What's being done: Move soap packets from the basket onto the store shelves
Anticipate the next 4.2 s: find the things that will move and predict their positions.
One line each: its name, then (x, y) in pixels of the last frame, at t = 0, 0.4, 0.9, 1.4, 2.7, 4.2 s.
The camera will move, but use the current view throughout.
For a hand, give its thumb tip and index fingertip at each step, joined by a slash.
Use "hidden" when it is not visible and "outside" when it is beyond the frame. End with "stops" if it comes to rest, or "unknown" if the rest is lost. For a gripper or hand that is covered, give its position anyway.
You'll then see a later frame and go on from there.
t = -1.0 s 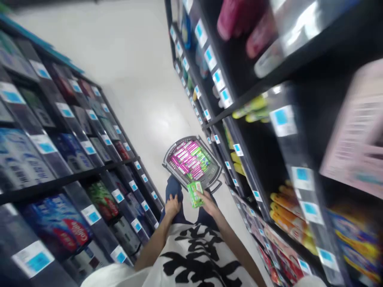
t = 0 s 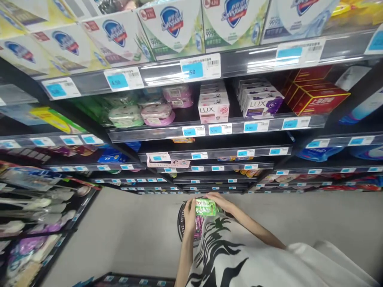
green soap packet: (205, 207) (199, 198) (191, 201) (188, 204) (190, 205) (192, 205)
left hand: (195, 199)/(196, 197) (184, 199)/(186, 200) (176, 204)/(178, 206) (173, 207)/(176, 210) stops
right hand: (206, 194)/(204, 200) (207, 187)/(208, 189) (199, 191)/(198, 190) (197, 197)/(195, 192) (199, 203)/(203, 200) (204, 203)/(207, 202)

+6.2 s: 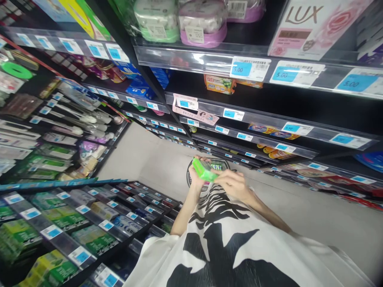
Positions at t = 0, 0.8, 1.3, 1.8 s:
green soap packet: (203, 171) (226, 195) (282, 172) (372, 113)
right hand: (219, 180)/(215, 184) (242, 183)/(240, 184) (321, 201)/(309, 195) (355, 228)/(340, 220)

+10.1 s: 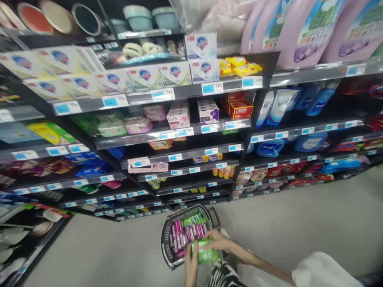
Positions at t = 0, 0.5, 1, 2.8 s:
green soap packet: (205, 251) (226, 221) (233, 217) (229, 136)
left hand: (197, 241)/(199, 238) (212, 213)/(217, 214) (224, 200)/(227, 198) (228, 138)/(223, 133)
right hand: (204, 249)/(203, 243) (234, 205)/(228, 212) (248, 199)/(239, 201) (269, 202)/(261, 202)

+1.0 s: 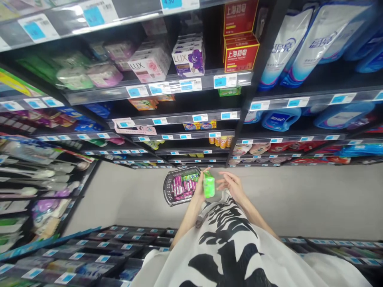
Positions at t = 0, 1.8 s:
green soap packet: (209, 186) (224, 99)
left hand: (202, 171)/(209, 169) (223, 102)/(217, 94)
right hand: (224, 174)/(217, 174) (249, 180)/(244, 178)

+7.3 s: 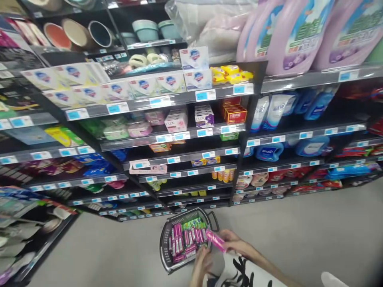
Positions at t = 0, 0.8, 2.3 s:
pink soap packet: (215, 240) (246, 234) (233, 224)
left hand: (204, 244)/(207, 244) (251, 246)/(227, 218) (236, 237)/(225, 227)
right hand: (223, 248)/(220, 237) (257, 246)/(249, 222) (239, 232)/(231, 215)

